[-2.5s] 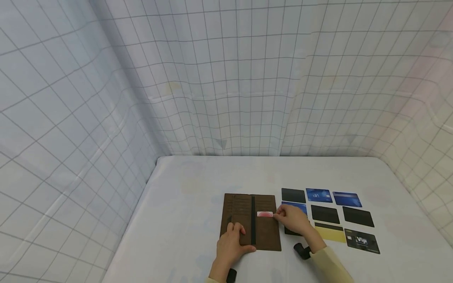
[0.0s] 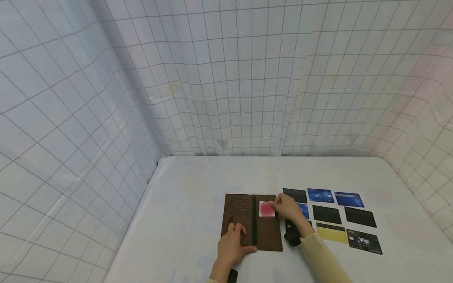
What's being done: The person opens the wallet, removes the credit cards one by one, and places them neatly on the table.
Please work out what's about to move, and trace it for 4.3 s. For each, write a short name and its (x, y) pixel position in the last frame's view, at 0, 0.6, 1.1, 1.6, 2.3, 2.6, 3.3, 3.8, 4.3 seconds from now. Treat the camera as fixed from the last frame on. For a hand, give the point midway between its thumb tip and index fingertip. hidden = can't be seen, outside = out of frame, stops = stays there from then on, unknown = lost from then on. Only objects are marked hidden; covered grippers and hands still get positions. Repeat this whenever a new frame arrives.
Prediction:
white card with red circles: (267, 211) (267, 211) (267, 210) (267, 208) (268, 207) (268, 207) (271, 204) (274, 204) (277, 204)
right hand: (266, 204) (264, 204) (264, 203) (266, 200) (267, 198) (268, 198) (274, 198) (277, 200) (279, 201)

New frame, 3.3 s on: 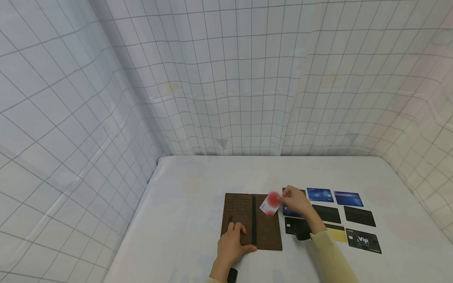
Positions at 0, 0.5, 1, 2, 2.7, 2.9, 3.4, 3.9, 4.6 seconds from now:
white card with red circles: (271, 204) (274, 204) (277, 203) (288, 204) (300, 225) (302, 229) (306, 243) (307, 248) (306, 249)
right hand: (274, 198) (277, 200) (279, 200) (293, 204) (306, 223) (308, 229) (313, 245) (313, 252) (312, 255)

